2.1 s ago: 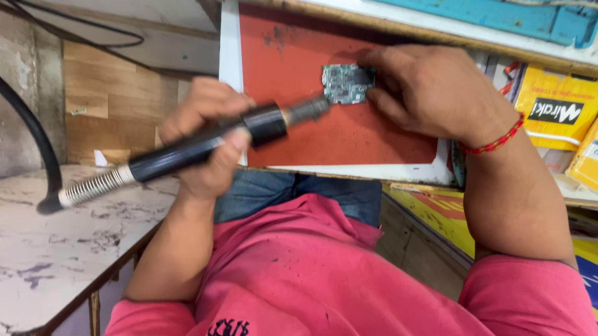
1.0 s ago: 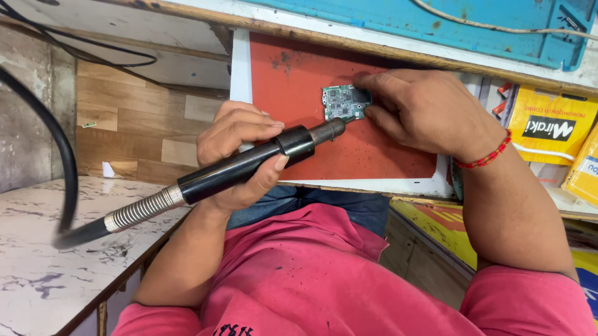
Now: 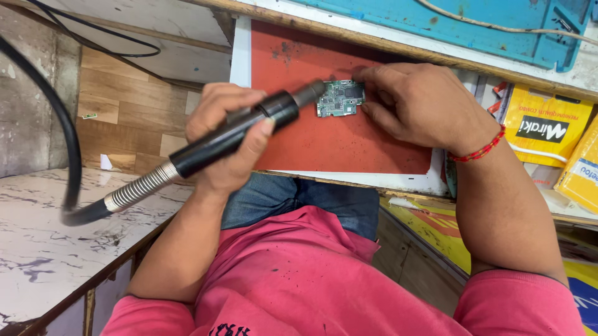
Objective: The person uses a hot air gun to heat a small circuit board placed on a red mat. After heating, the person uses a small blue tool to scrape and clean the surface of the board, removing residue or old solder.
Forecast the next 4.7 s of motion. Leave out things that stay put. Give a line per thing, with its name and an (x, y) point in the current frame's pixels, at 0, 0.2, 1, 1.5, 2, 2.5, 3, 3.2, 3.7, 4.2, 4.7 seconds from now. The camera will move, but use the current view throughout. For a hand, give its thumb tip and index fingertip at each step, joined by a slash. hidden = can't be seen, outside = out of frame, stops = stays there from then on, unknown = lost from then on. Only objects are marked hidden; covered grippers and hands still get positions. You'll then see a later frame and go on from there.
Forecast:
black hot air gun: (227, 139) (237, 146) (245, 146) (232, 140) (227, 126) (237, 135) (228, 147) (230, 149) (224, 139) (226, 136) (225, 128)
left hand: (272, 118)/(256, 99) (282, 132)/(270, 110) (292, 141)/(282, 112) (279, 126)/(266, 106) (267, 110)/(255, 89) (285, 128)/(272, 105) (274, 130)/(266, 112) (277, 134)/(268, 116) (270, 117)/(256, 101) (269, 116)/(255, 94) (268, 110)/(253, 87)
right hand: (368, 105)/(357, 74) (369, 104)/(358, 74) (368, 103)/(358, 74) (365, 102)/(355, 74) (364, 104)/(358, 72) (364, 103)/(356, 74) (369, 105)/(364, 66) (358, 119)/(355, 76) (363, 114)/(357, 73) (362, 118)/(352, 78) (362, 111)/(356, 72)

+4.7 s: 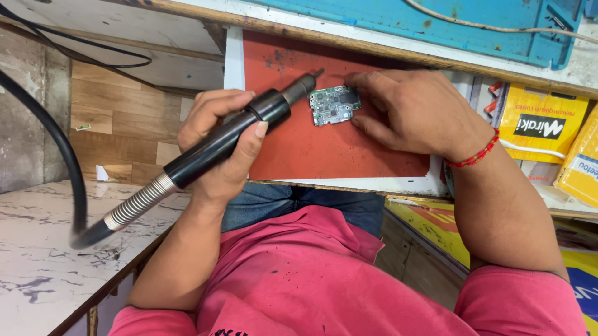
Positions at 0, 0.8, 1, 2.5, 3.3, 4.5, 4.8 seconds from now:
black hot air gun: (221, 144) (238, 165) (222, 149) (236, 162) (215, 157) (224, 158) (227, 167)
left hand: (263, 124)/(247, 102) (288, 157)/(277, 134) (264, 130)/(254, 113) (284, 151)/(275, 126) (259, 135)/(251, 120) (272, 144)/(258, 126) (274, 150)/(264, 130)
right hand: (358, 119)/(350, 80) (361, 107)/(354, 79) (362, 107)/(353, 81) (363, 112)/(350, 79) (360, 117)/(350, 79) (353, 124)/(346, 87) (354, 118)/(349, 75)

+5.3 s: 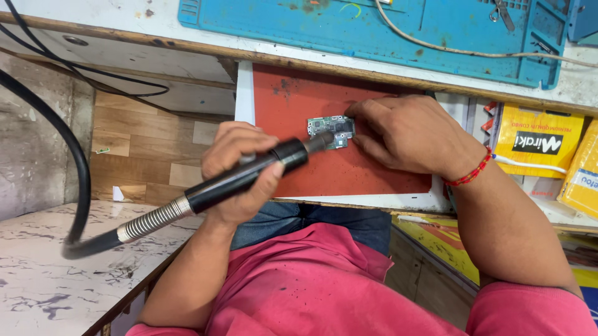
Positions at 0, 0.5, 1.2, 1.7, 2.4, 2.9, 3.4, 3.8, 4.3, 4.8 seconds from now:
black hot air gun: (239, 178) (233, 173) (248, 178) (241, 184) (238, 180) (243, 191) (226, 174) (222, 178) (234, 173) (221, 183)
left hand: (282, 165)/(273, 146) (271, 152)/(257, 136) (291, 165)/(278, 146) (287, 165)/(271, 147) (283, 165)/(270, 148) (287, 183)/(281, 163) (269, 156)/(257, 140) (259, 152)/(250, 142) (280, 161)/(268, 142) (261, 161)/(250, 147)
right hand: (360, 137)/(353, 112) (359, 136)/(351, 113) (359, 137)/(351, 113) (359, 137)/(351, 114) (360, 135)/(354, 112) (359, 134)/(354, 110) (347, 159)/(340, 109) (353, 140)/(353, 107) (359, 138)/(349, 113) (359, 133)/(352, 109)

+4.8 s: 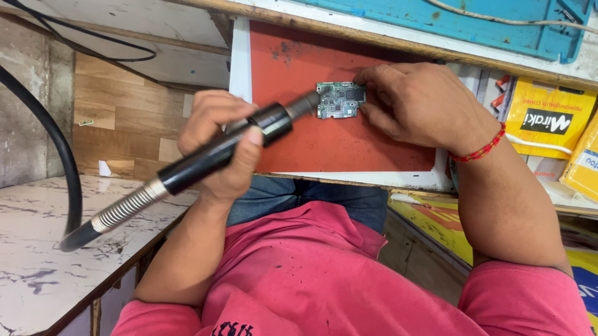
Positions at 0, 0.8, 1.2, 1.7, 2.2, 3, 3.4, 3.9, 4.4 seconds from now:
black hot air gun: (219, 153) (224, 156) (225, 157) (236, 161) (240, 163) (237, 148) (227, 150) (223, 149) (213, 161)
small green circuit board: (340, 99) (341, 100) (339, 99) (339, 101) (337, 102) (338, 108) (336, 104) (341, 98) (339, 115)
left hand: (263, 130)/(250, 115) (266, 134)/(256, 120) (270, 141)/(260, 123) (286, 149)/(274, 125) (289, 154)/(277, 130) (282, 130)/(269, 111) (271, 130)/(257, 114) (266, 135)/(257, 117) (253, 143)/(247, 126)
right hand: (368, 106)/(362, 79) (368, 106)/(363, 78) (367, 106)/(361, 78) (369, 108)/(362, 80) (366, 112)/(359, 84) (364, 115)/(359, 87) (361, 109)/(360, 83) (360, 124)/(355, 84) (357, 137)/(355, 96)

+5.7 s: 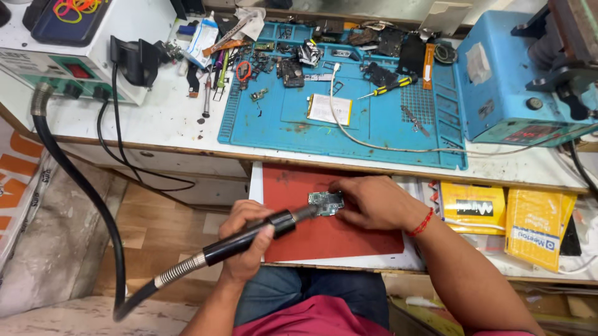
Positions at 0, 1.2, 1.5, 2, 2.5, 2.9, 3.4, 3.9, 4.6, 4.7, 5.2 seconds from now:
small green circuit board: (325, 203) (328, 193) stops
left hand: (273, 223)/(270, 214) (272, 209)/(263, 199) (280, 218)/(271, 207) (287, 228)/(280, 212) (285, 224)/(276, 208) (281, 220)/(272, 204) (286, 220)/(275, 205) (287, 223)/(278, 209) (277, 217)/(268, 206) (274, 217)/(265, 206) (274, 210)/(265, 201)
right hand: (342, 212)/(333, 187) (343, 197)/(332, 177) stops

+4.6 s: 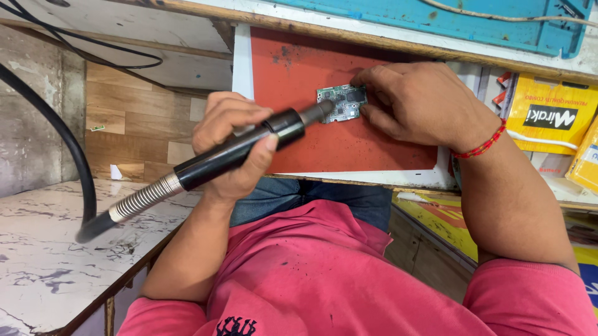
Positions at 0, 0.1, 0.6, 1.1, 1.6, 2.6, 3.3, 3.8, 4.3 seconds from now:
black hot air gun: (233, 153) (230, 155) (232, 149) (232, 150) (235, 152) (231, 150) (285, 115) outside outside
left hand: (278, 138)/(266, 120) (274, 137)/(262, 120) (274, 126)/(261, 112) (275, 133)/(261, 117) (275, 129)/(261, 115) (270, 129)/(259, 110) (247, 135)/(247, 114) outside unknown
right hand: (368, 109)/(359, 81) (368, 107)/(359, 80) (368, 108)/(360, 82) (369, 109)/(360, 82) (369, 110)/(360, 83) (370, 108)/(361, 87) (336, 130)/(328, 76) (413, 142)/(432, 117) (413, 131)/(415, 122)

